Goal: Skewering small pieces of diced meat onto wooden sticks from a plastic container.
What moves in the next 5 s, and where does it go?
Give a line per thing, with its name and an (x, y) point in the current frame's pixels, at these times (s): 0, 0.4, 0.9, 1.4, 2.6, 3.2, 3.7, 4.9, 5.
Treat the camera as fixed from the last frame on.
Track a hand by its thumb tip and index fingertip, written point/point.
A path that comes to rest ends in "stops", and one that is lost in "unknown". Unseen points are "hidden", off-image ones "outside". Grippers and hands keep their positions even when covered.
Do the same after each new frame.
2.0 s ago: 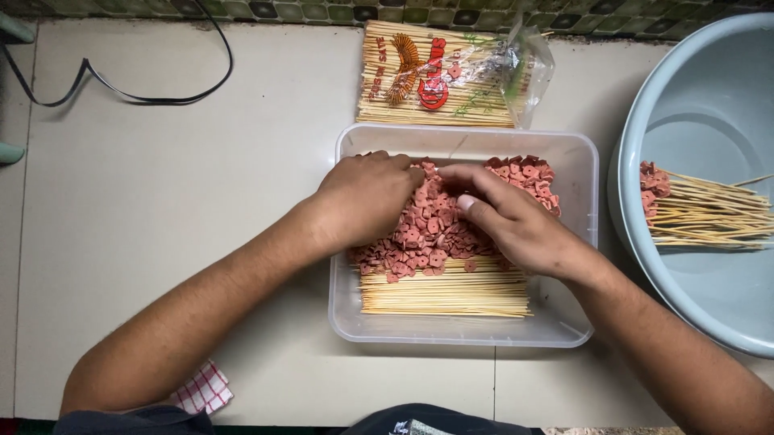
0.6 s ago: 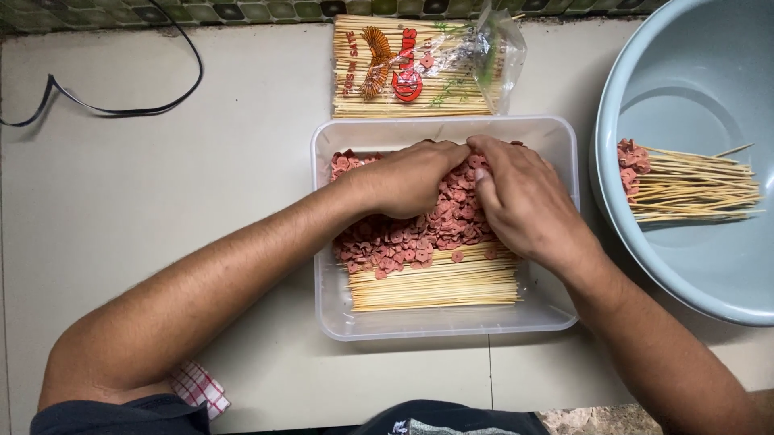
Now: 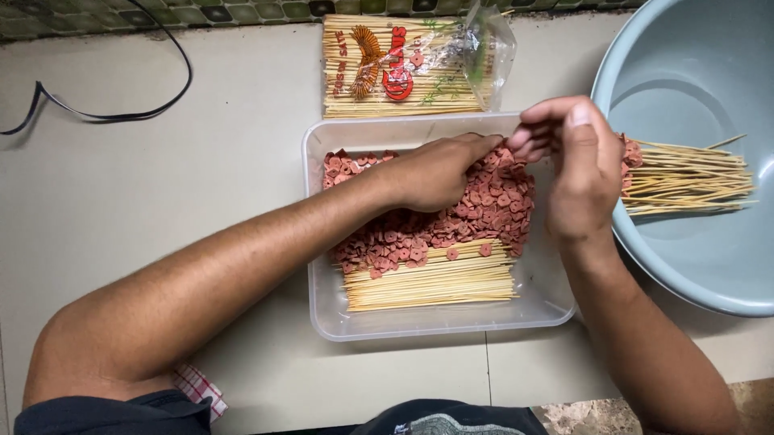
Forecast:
left hand: (446, 173)/(491, 141) (455, 184)/(514, 135) (458, 172)/(506, 166) (484, 179)/(509, 163) (401, 179)/(441, 172) (355, 171)/(361, 160) (351, 179)/(373, 167) (347, 172)/(355, 153) (345, 175)/(347, 165)
right hand: (585, 109)/(529, 115) (615, 107)/(560, 110) (610, 109)/(557, 115) (599, 112)/(546, 119) (464, 166)/(437, 151) (425, 156)/(406, 151) (416, 162)/(375, 160) (417, 145)/(388, 134) (407, 160)/(381, 142)

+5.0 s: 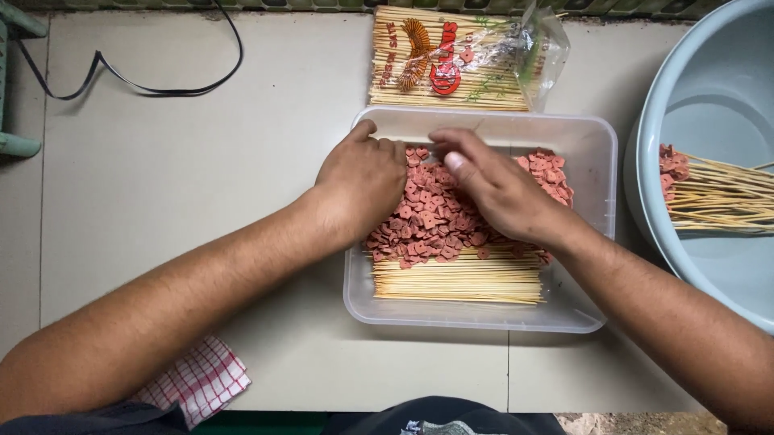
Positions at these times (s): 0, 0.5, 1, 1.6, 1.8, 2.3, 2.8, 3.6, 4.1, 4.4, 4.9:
left hand: (386, 168)/(387, 158) (386, 179)/(394, 179) (413, 247)/(423, 175) (469, 241)/(495, 181) (401, 216)/(418, 161) (450, 227)/(465, 195) (413, 254)/(410, 227) (414, 295)/(412, 280) (418, 284)/(418, 277) (419, 289)/(419, 278) (434, 268)/(429, 254)
right hand: (456, 158)/(428, 138) (462, 155)/(418, 150) (457, 219)/(449, 198) (517, 193)/(523, 212) (503, 189)/(485, 179) (510, 188)/(494, 195) (498, 241)/(498, 240) (471, 296)/(471, 289) (479, 289)/(476, 286) (481, 288)/(478, 285) (466, 272)/(466, 270)

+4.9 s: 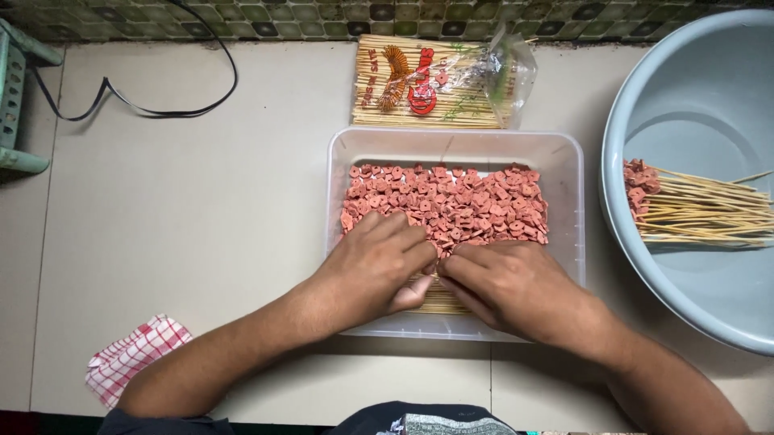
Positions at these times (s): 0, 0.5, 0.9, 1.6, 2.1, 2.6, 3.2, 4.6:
wooden skewer: hidden (460, 254) (527, 259) (553, 253) (548, 254) (552, 250) (551, 251) (476, 192)
left hand: (424, 276)/(419, 262) (392, 237)/(390, 230) (402, 235)/(404, 228) (401, 242)/(395, 223) (401, 238)/(396, 226) (421, 229)/(423, 218) (422, 238)/(431, 219) (380, 190)/(377, 184)
right hand: (454, 280)/(454, 278) (493, 265)/(488, 255) (465, 263)/(450, 235) (487, 254)/(474, 228) (482, 256)/(469, 229) (492, 247)/(477, 223) (490, 248)/(472, 223) (511, 200)/(509, 184)

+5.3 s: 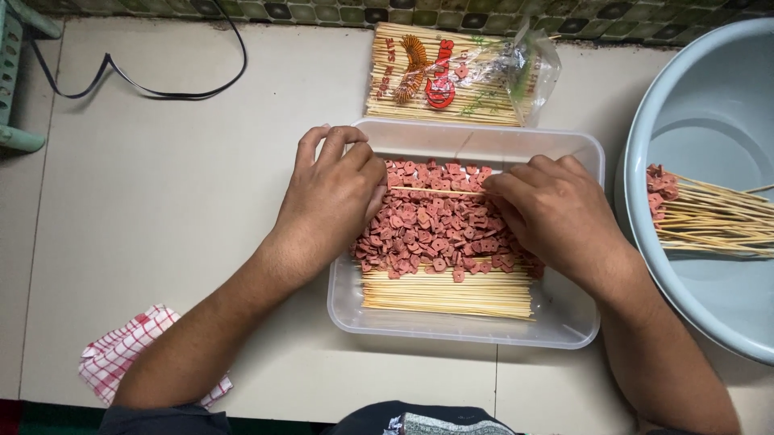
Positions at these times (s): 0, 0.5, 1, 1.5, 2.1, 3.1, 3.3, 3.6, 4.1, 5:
wooden skewer: hidden hidden hidden hidden hidden (465, 246) (480, 237) (480, 235) (474, 252) hidden
left hand: (381, 183)/(373, 172) (391, 206)/(385, 188) (428, 280)/(428, 262) (417, 290)/(419, 270) (413, 266)/(417, 267) (424, 244)/(417, 232) (414, 228)/(411, 218) (415, 226)/(411, 216) (424, 230)/(427, 217) (418, 212)/(416, 198)
right hand: (498, 202)/(491, 188) (520, 208)/(515, 187) (474, 289)/(466, 275) (469, 280)/(466, 285) (469, 283)/(466, 287) (487, 256)/(491, 253) (505, 245)/(515, 244) (512, 244)/(516, 239) (497, 270)/(518, 272) (478, 299)/(488, 294)

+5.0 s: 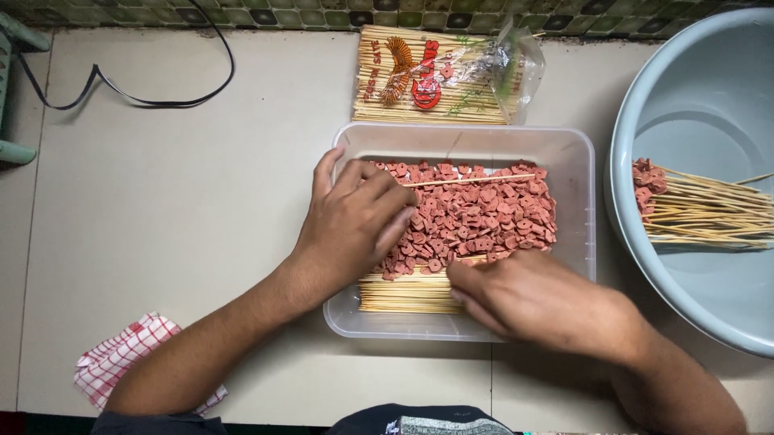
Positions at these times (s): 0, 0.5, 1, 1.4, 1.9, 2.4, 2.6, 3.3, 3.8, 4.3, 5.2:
wooden skewer: hidden hidden (473, 243) (475, 238) (480, 237) (501, 232) (516, 235) (507, 237) (503, 238) (501, 237) (489, 225)
left hand: (408, 213)/(407, 200) (406, 211)/(407, 201) (406, 229)/(410, 210) (411, 237)/(404, 222) (406, 238)/(414, 220) (419, 235)/(423, 216) (421, 232)/(439, 205) (422, 234)/(439, 208) (426, 238)/(441, 212) (425, 234)/(435, 186) (401, 210)/(401, 206)
right hand: (472, 298)/(481, 293) (460, 313)/(471, 310) (490, 258)/(504, 259) (492, 248)/(506, 249) (501, 249)/(517, 250) (520, 246)/(524, 239) (532, 253)/(534, 242) (524, 251)/(518, 233) (517, 252)/(510, 236) (515, 251)/(507, 232) (507, 239)/(496, 218)

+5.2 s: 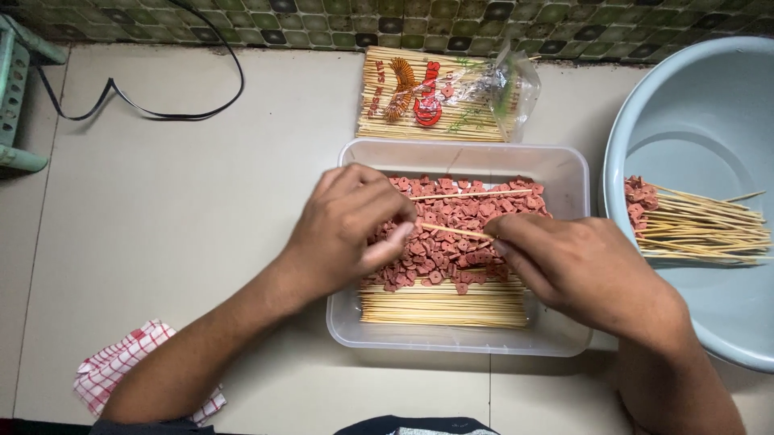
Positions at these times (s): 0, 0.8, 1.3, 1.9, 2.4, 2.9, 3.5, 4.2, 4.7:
wooden skewer: (490, 237) (449, 207) (447, 207) (451, 207) (460, 203) stops
left hand: (406, 221)/(405, 216) (374, 212)/(369, 202) (365, 206)/(365, 201) (373, 202)/(368, 193) (414, 237)/(410, 220) (425, 284)/(423, 271) (415, 299)/(411, 287) (409, 277)/(415, 277) (405, 274)/(410, 277)
right hand: (507, 251)/(496, 230) (499, 211)/(498, 197) (491, 212)/(489, 206) (498, 210)/(491, 200) (462, 258)/(459, 257) (477, 276)/(472, 273) (466, 304)/(467, 302) (467, 301)/(467, 299) (468, 298)/(466, 295)

